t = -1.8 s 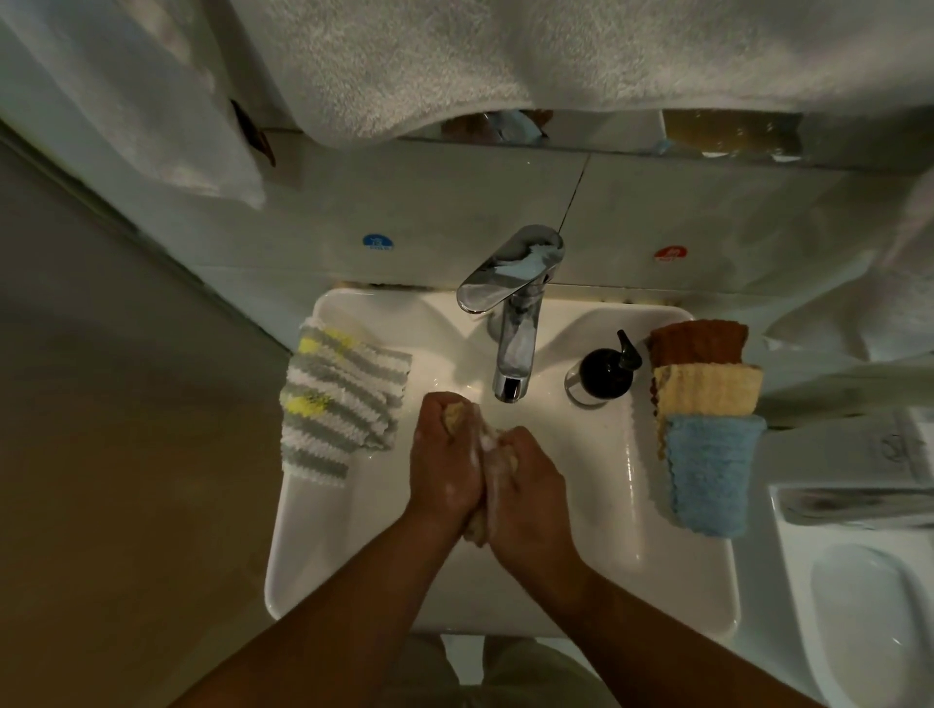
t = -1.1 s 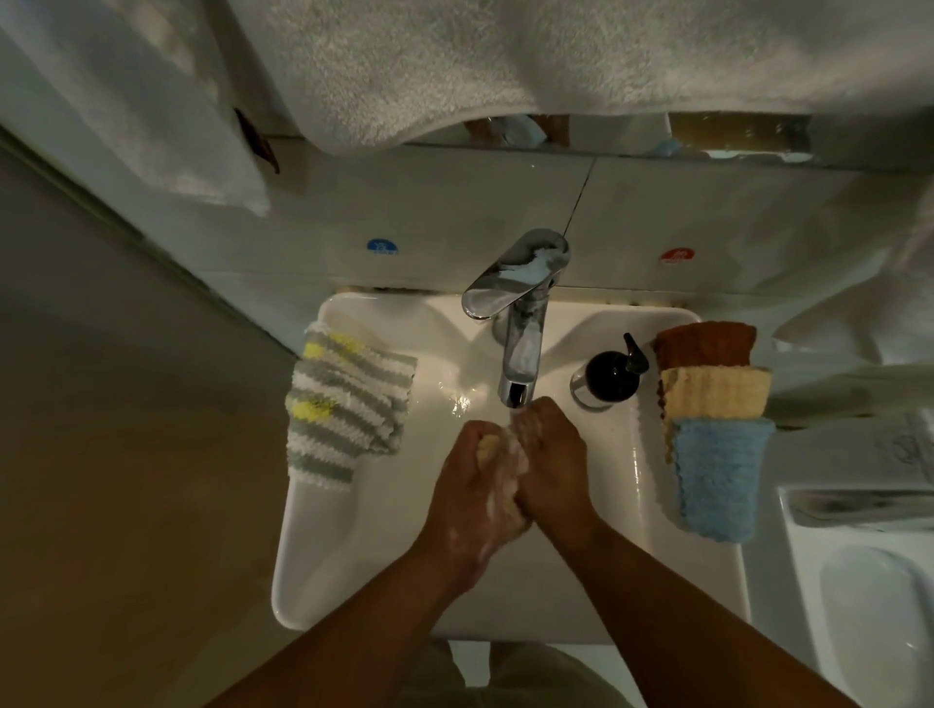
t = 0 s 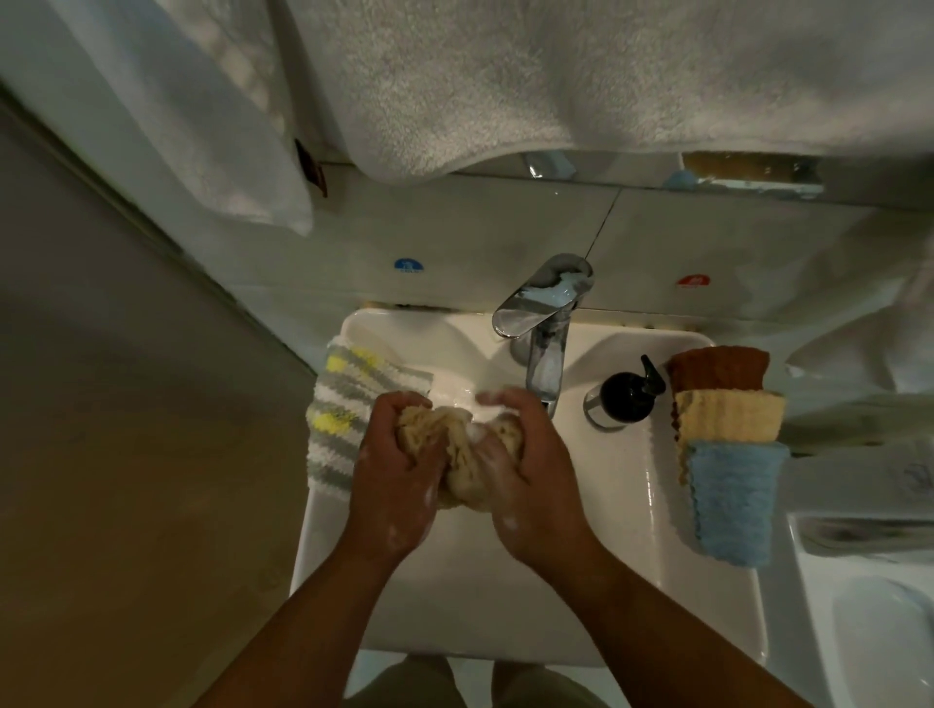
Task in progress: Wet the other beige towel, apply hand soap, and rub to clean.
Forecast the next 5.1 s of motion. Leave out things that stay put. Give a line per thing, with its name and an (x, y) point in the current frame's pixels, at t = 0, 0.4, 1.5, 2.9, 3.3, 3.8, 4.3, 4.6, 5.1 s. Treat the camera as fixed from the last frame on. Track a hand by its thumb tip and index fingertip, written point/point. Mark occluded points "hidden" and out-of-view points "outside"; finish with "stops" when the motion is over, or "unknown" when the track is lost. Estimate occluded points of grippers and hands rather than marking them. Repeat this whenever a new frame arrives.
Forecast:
beige towel: (458, 453) (456, 401) (510, 481) hidden (513, 475) (481, 438) (481, 361) (488, 376) (490, 492)
left hand: (448, 432)/(430, 402) (447, 378)/(421, 350) (510, 447)/(507, 450) (510, 412)/(514, 434) (480, 430)/(476, 459) (459, 401)/(463, 417) (458, 306)/(461, 327) (469, 326)/(470, 336) (470, 455)/(479, 466)
right hand: (473, 423)/(476, 404) (484, 361)/(480, 344) (527, 421)/(520, 448) (517, 415)/(513, 437) (544, 424)/(533, 442) (480, 421)/(486, 411) (491, 326)/(487, 319) (501, 336)/(502, 329) (499, 445)/(494, 469)

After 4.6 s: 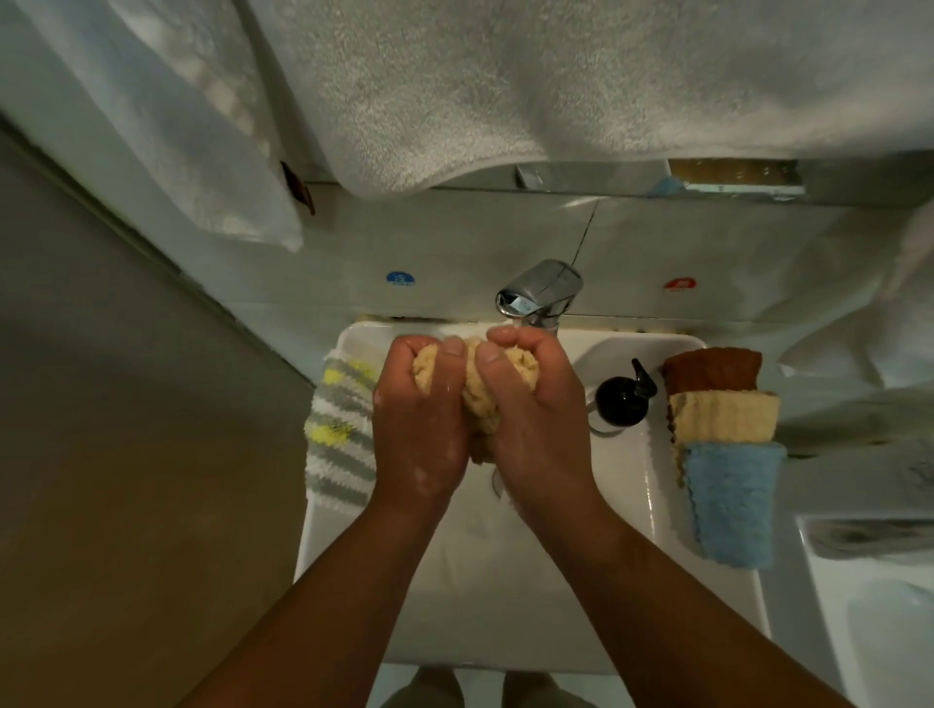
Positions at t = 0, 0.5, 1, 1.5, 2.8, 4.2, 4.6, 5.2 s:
beige towel: (474, 382) (487, 500) (492, 501) (497, 502) (480, 472) (484, 468) (499, 480) (492, 477)
left hand: (454, 334)/(458, 344) (466, 464)/(475, 474) (510, 447)/(512, 464) (483, 473)/(472, 476) (485, 464)/(485, 456) (499, 457)/(498, 453) (519, 469)/(514, 466) (485, 454)/(486, 444)
right hand: (486, 343)/(487, 337) (494, 452)/(490, 477) (528, 453)/(518, 471) (533, 452)/(526, 480) (494, 487)/(496, 488) (518, 472)/(504, 490) (524, 466)/(511, 480) (514, 461)/(506, 490)

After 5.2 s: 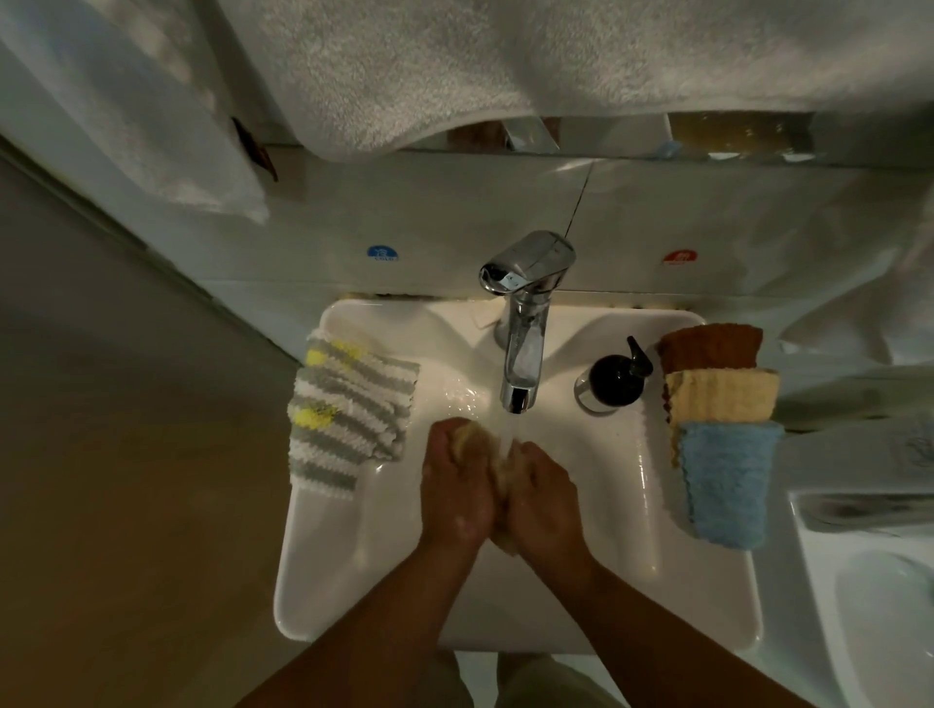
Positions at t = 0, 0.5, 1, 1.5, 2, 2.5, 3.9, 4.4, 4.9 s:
beige towel: (482, 460) (494, 481) (497, 479) (494, 486) (500, 479) (498, 491) (490, 482) (500, 471) (485, 459)
left hand: (475, 437)/(476, 427) (486, 444)/(484, 436) (469, 456)/(470, 448) (458, 450)/(474, 460) (470, 457)/(475, 446) (487, 452)/(481, 448) (460, 438)/(473, 459) (475, 446)/(478, 447) (480, 452)/(477, 432)
right hand: (504, 444)/(497, 473) (530, 442)/(503, 461) (514, 424)/(490, 442) (515, 440)/(495, 453) (513, 441)/(491, 448) (495, 464)/(505, 448) (497, 452)/(481, 461) (489, 463)/(494, 441) (482, 443)/(485, 475)

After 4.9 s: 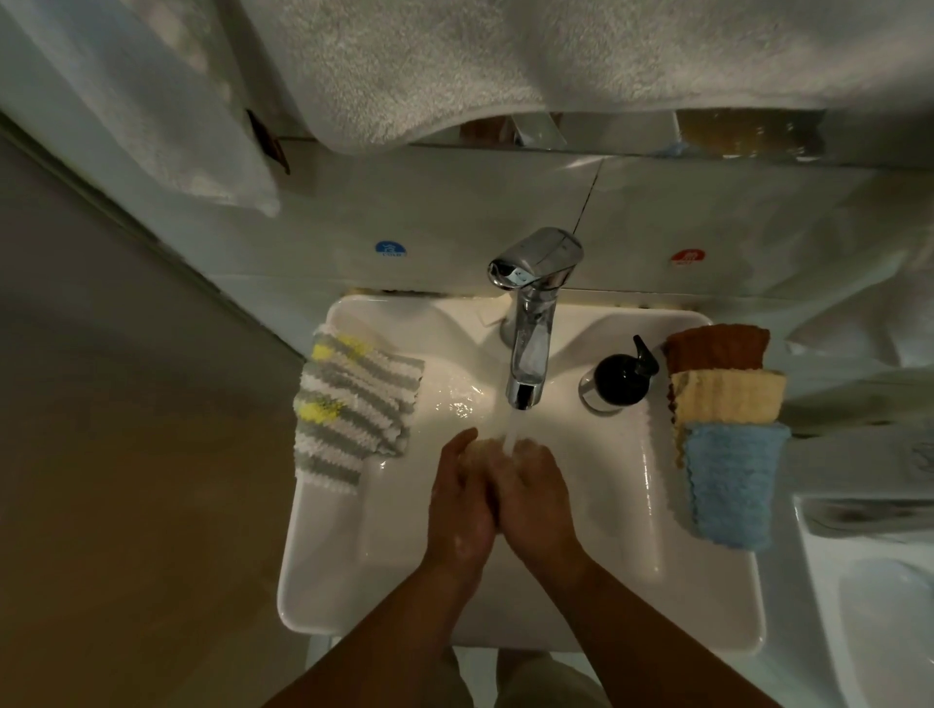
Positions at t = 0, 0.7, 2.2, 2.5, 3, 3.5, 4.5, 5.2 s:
beige towel: (489, 455) (489, 479) (489, 449) (495, 455) (494, 458) (493, 460) (498, 467) hidden
left hand: (484, 448)/(481, 428) (462, 445)/(476, 435) (488, 442)/(484, 432) (496, 451)/(487, 430) (502, 451)/(508, 441) (488, 443)/(502, 445) (483, 432)/(495, 431) (488, 436)/(498, 456)
right hand: (487, 439)/(489, 471) (519, 424)/(499, 425) (499, 451)/(503, 432) (514, 439)/(513, 444) (508, 440)/(507, 456) (505, 437)/(500, 460) (503, 442)/(490, 441) (474, 450)/(484, 460)

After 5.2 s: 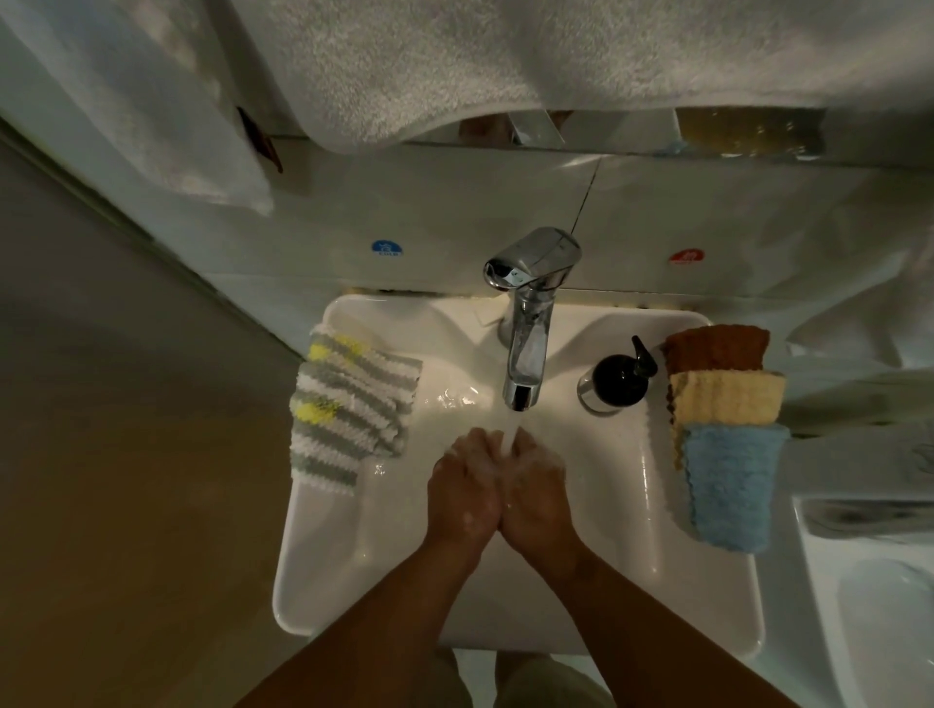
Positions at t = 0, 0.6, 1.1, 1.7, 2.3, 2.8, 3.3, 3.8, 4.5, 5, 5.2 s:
beige towel: hidden hidden hidden (496, 447) (482, 416) (487, 471) (491, 509) (492, 507) (494, 504) (494, 494) (494, 490)
left hand: (485, 437)/(495, 457) (506, 449)/(500, 459) (479, 430)/(500, 455) (476, 406)/(496, 410) (446, 375)/(478, 383) (472, 440)/(506, 466) (470, 451)/(488, 471) (497, 459)/(489, 442) (473, 455)/(497, 474) (487, 466)/(487, 476) (492, 468)/(484, 461)
right hand: (471, 452)/(481, 462) (478, 448)/(492, 462) (490, 440)/(484, 459) (491, 452)/(499, 412) (471, 428)/(472, 380) (488, 460)/(477, 471) (494, 465)/(476, 470) (469, 503)/(490, 458) (499, 465)/(487, 472) (495, 479)/(498, 470) (494, 488)/(499, 470)

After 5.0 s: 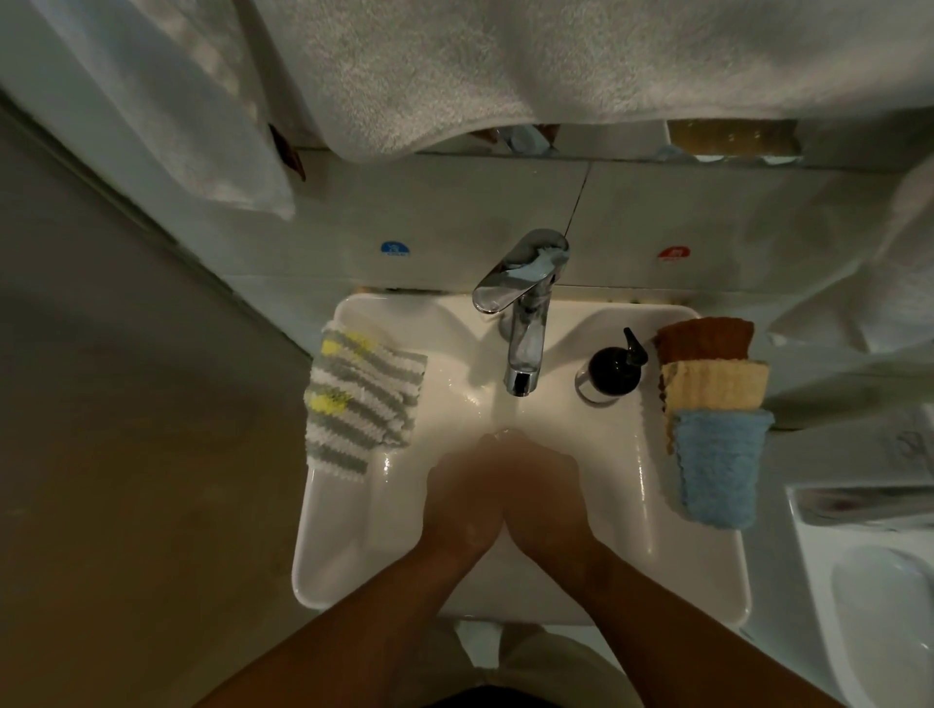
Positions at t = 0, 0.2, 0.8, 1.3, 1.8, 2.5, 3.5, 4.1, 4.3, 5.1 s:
left hand: (490, 450)/(491, 461) (496, 450)/(487, 447) (513, 477)/(489, 431) (479, 473)/(467, 446) (516, 508)/(492, 451) (407, 393)/(433, 404) (390, 409)/(385, 418) (354, 390)/(371, 431) (419, 439)/(410, 432) (390, 475)/(403, 439)
right hand: (498, 463)/(501, 454) (497, 473)/(502, 455) (505, 453)/(505, 435) (522, 473)/(511, 428) (523, 467)/(526, 449) (558, 471)/(547, 426) (597, 437)/(571, 443) (656, 392)/(627, 415) (662, 392)/(620, 406) (588, 492)/(581, 435)

